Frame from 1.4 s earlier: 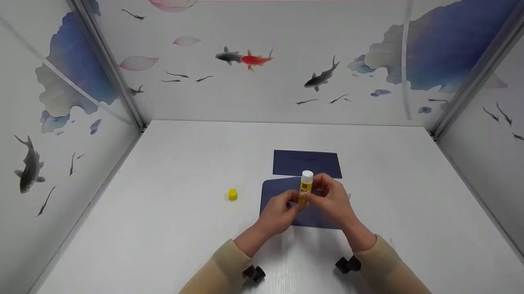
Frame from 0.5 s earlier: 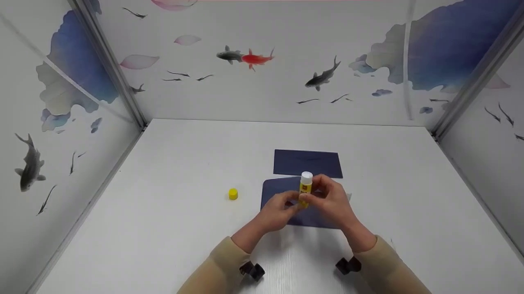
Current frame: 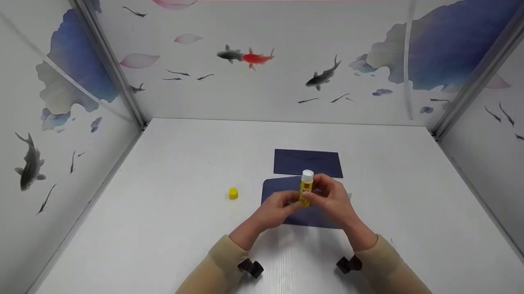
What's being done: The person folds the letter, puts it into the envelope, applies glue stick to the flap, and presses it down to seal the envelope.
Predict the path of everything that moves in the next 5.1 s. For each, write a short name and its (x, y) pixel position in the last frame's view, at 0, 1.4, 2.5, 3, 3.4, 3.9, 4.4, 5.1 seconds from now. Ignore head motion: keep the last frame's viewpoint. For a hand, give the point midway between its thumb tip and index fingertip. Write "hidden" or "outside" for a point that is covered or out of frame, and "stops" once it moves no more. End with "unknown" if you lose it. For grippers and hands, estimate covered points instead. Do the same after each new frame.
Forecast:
yellow glue stick: (306, 189) (310, 189) (306, 190) (306, 193) (305, 194) (305, 197) (305, 197) (317, 184)
yellow glue stick cap: (233, 194) (238, 190) (288, 183) (288, 185) (290, 187) (293, 192) (294, 193) (308, 177)
left hand: (309, 200) (240, 190) (291, 181) (292, 184) (293, 186) (297, 191) (299, 192) (281, 188)
right hand: (306, 188) (310, 189) (307, 194) (306, 195) (305, 196) (305, 198) (305, 198) (319, 187)

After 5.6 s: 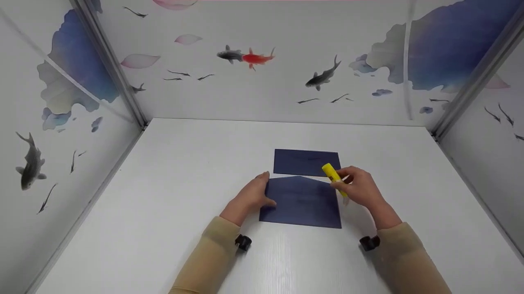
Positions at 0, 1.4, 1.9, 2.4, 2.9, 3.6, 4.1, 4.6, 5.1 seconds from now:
yellow glue stick: (337, 180) (383, 181) (386, 182) stops
yellow glue stick cap: (328, 169) (380, 171) (386, 170) stops
right hand: (337, 180) (384, 180) (357, 176) (329, 189) (327, 192) (330, 201) (324, 205) (310, 211) (322, 210)

